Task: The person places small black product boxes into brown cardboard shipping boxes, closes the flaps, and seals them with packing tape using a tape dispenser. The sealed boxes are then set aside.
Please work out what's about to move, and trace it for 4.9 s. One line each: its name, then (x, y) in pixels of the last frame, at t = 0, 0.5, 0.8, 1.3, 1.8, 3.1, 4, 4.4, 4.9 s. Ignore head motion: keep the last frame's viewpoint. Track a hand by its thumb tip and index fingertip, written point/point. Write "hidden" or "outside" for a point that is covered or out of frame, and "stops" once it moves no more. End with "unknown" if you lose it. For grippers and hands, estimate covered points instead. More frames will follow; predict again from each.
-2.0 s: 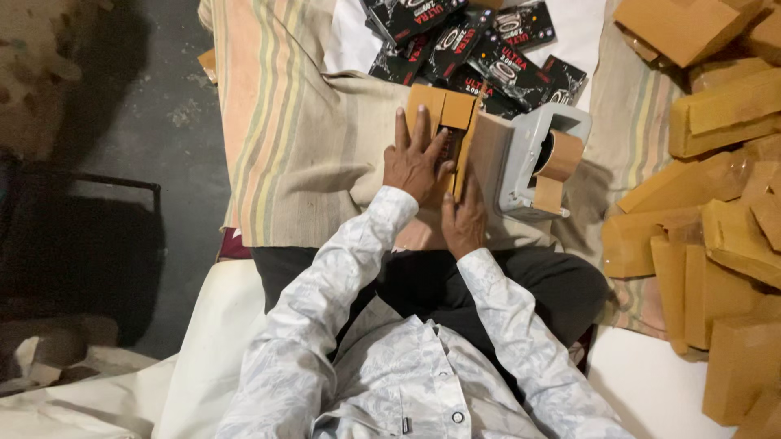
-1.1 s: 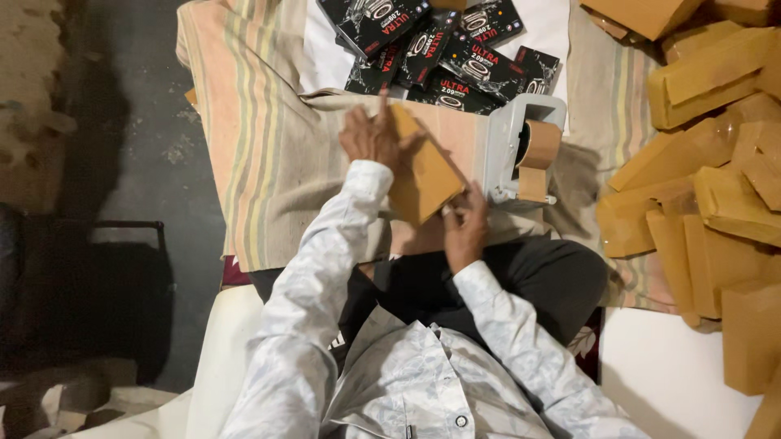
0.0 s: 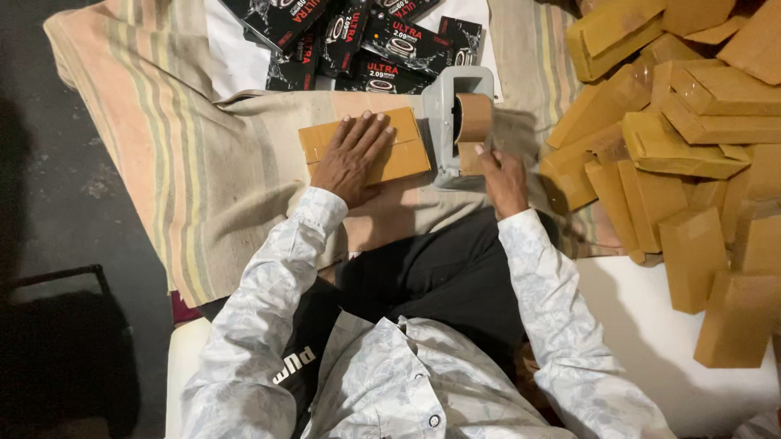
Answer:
brown cardboard shipping box: (365, 150) (354, 154) (352, 156) (353, 158) (351, 157) (349, 144) (345, 144) (351, 144) (351, 142)
strip of brown packing tape: (472, 159) (468, 159) (475, 169) (469, 188) (465, 200) (356, 139) stops
left hand: (385, 191)/(394, 124) (399, 185)/(435, 142) (402, 182)/(436, 141) (403, 186)/(436, 142) (405, 186)/(435, 144) (362, 182)/(314, 140) (357, 179)/(307, 142) (352, 174)/(325, 140) (358, 176)/(327, 140)
right hand: (480, 153)/(481, 168) (472, 152)/(467, 155) (479, 170)/(475, 179) (473, 197)/(464, 201) (460, 205)/(454, 213) (346, 133)/(367, 135) (343, 127)/(357, 130) (347, 130)/(366, 131) (354, 137)/(366, 136)

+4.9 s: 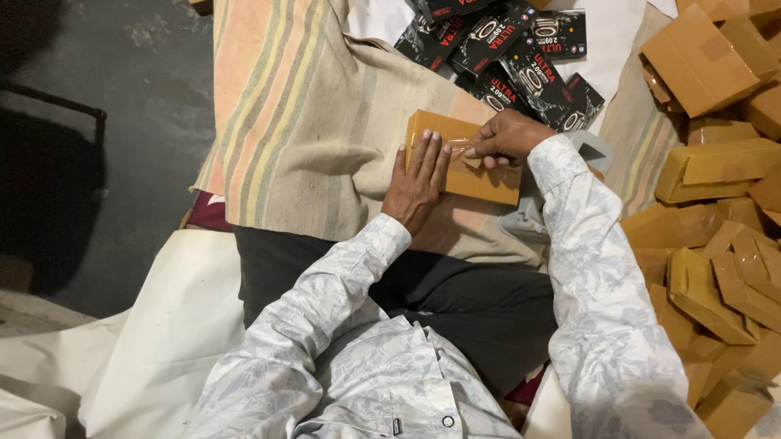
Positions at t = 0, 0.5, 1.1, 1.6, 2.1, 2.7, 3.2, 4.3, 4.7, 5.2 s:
brown cardboard shipping box: (464, 157) (465, 158) (465, 163) (462, 167) (465, 165) (462, 168) (461, 161) (474, 207) (479, 210) (478, 213)
left hand: (446, 188)/(447, 144) (440, 182)/(448, 145) (435, 186)/(441, 148) (434, 190)/(434, 151) (463, 167)/(452, 136) (487, 176)/(503, 139) (483, 200)/(467, 134) (495, 163)/(498, 150) (504, 182)/(506, 144) (511, 221)/(526, 173)
right hand: (470, 155)/(476, 159) (502, 153)/(515, 164) (451, 180)/(466, 141) (418, 168)/(450, 124) (467, 151)/(503, 126) (474, 195)/(502, 165) (467, 124)/(484, 89) (449, 211)/(492, 172) (447, 234)/(496, 199) (428, 257)/(497, 230)

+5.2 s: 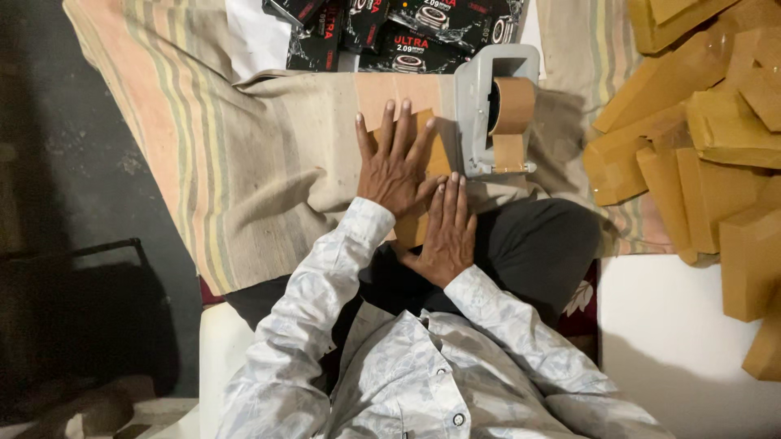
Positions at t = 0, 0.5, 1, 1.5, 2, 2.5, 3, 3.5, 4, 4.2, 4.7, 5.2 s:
brown cardboard shipping box: (412, 178) (401, 169) (399, 170) (394, 164) (388, 167) (390, 167) (367, 129) (389, 113) (401, 123) (406, 154) (380, 134) outside
left hand: (447, 169)/(433, 115) (411, 159)/(377, 112) (377, 105)/(351, 110) (326, 150)/(332, 151) (338, 145)/(323, 145) (332, 143)/(321, 133) (333, 159)/(296, 147) (388, 146)/(348, 132) (393, 158)/(363, 146) (390, 187)/(366, 175) (362, 202)/(362, 196) outside
right hand: (391, 243)/(444, 183) (402, 232)/(416, 181) (439, 154)/(451, 145) (344, 160)/(360, 114) (360, 126)/(383, 126) (390, 139)/(403, 135) (408, 95)/(409, 72) (397, 78)/(421, 43) (425, 178)/(438, 160) (420, 194)/(434, 176) (395, 195)/(385, 194) (408, 175)/(410, 170)

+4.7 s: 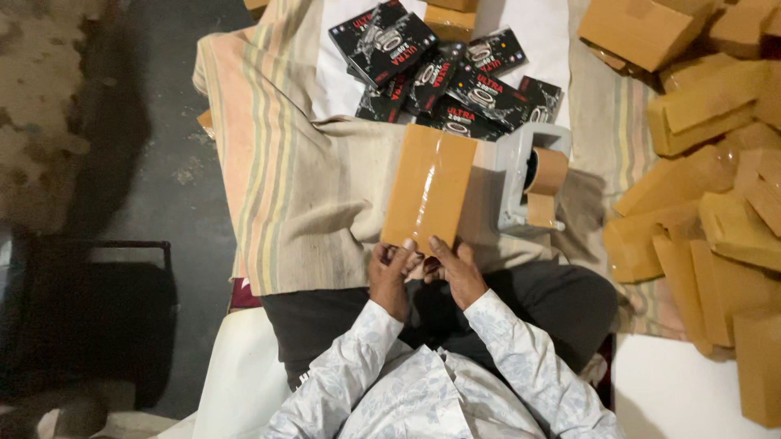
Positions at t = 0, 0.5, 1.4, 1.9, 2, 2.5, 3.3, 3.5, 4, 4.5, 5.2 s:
brown cardboard shipping box: (430, 190) (365, 37) (429, 25) (468, 18) (468, 18) (468, 18) (468, 18) hidden hidden hidden hidden
brown cardboard shipping box: hidden hidden hidden hidden hidden hidden outside outside (674, 202) (709, 215) (419, 186)
left hand: (407, 244)/(406, 239) (350, 44)/(353, 52) (422, 263)/(415, 265) (427, 265)/(418, 266) (426, 267)/(416, 269) (426, 266)/(412, 266) (434, 266)/(420, 267) (435, 258)/(424, 259) (432, 259)/(428, 255) (427, 246)/(428, 251) (347, 199)/(359, 200)
right hand: (436, 243)/(425, 241) (446, 230)/(448, 225) (458, 310)/(463, 309) (625, 293)/(626, 293) (655, 286)/(656, 286) (732, 248)/(753, 246) outside outside (689, 228)/(723, 213) (752, 266)/(755, 254) (471, 200)/(474, 179)

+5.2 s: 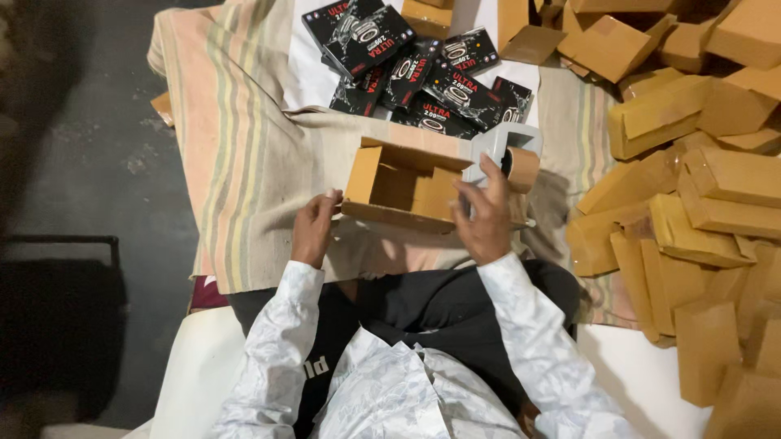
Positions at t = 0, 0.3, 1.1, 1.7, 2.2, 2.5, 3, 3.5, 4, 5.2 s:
brown cardboard shipping box: (405, 185) (406, 196) (406, 196) (415, 196) (420, 208) (418, 216) (411, 195) (407, 196) (411, 201) (395, 218)
black ULTRA product box: (465, 95) (465, 95) (506, 115) (480, 223) (495, 227) (473, 232) (413, 195) (405, 196) (406, 200) (387, 215)
left hand: (328, 195)/(337, 198) (323, 207)/(329, 210) (321, 204)/(329, 209) (374, 187)/(357, 173) (372, 201)/(359, 175) (375, 207)/(366, 185) (352, 189)/(336, 161) (405, 241)/(400, 218) (441, 245)/(456, 207) (435, 219)/(438, 211)
right hand: (458, 202)/(463, 181) (576, 147)/(580, 139) (515, 154)/(530, 123) (517, 279)/(511, 214) (525, 273)/(519, 204) (501, 279)/(502, 212) (457, 195)/(472, 166) (447, 236)/(457, 212) (452, 231)/(461, 219) (454, 242)/(449, 227)

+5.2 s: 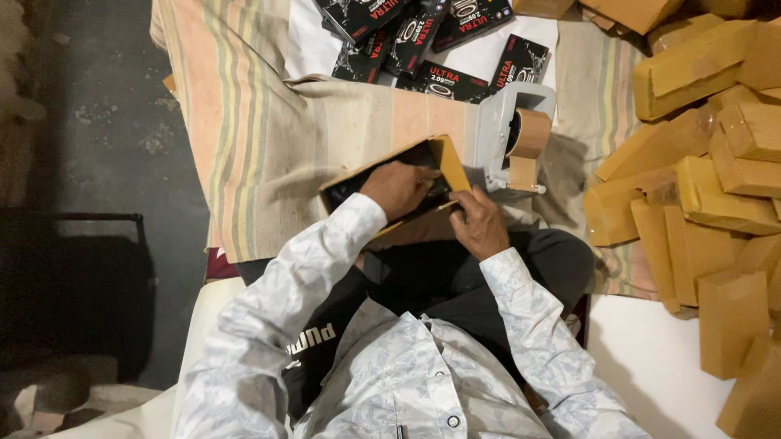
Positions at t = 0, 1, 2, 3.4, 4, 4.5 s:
brown cardboard shipping box: (395, 189) (389, 198) (365, 207) (411, 182) (408, 187) (415, 206)
black ULTRA product box: (388, 185) (382, 197) (364, 197) (408, 176) stops
left hand: (437, 188)/(441, 179) (419, 198)/(429, 186) (383, 219)/(374, 207) (369, 175)/(369, 160) (388, 168)/(385, 154) (404, 203)/(420, 168)
right hand: (459, 212)/(453, 196) (450, 201)/(444, 187) (449, 216)/(437, 207) (438, 192)/(475, 155) (423, 218)/(467, 165) (448, 240)/(452, 235)

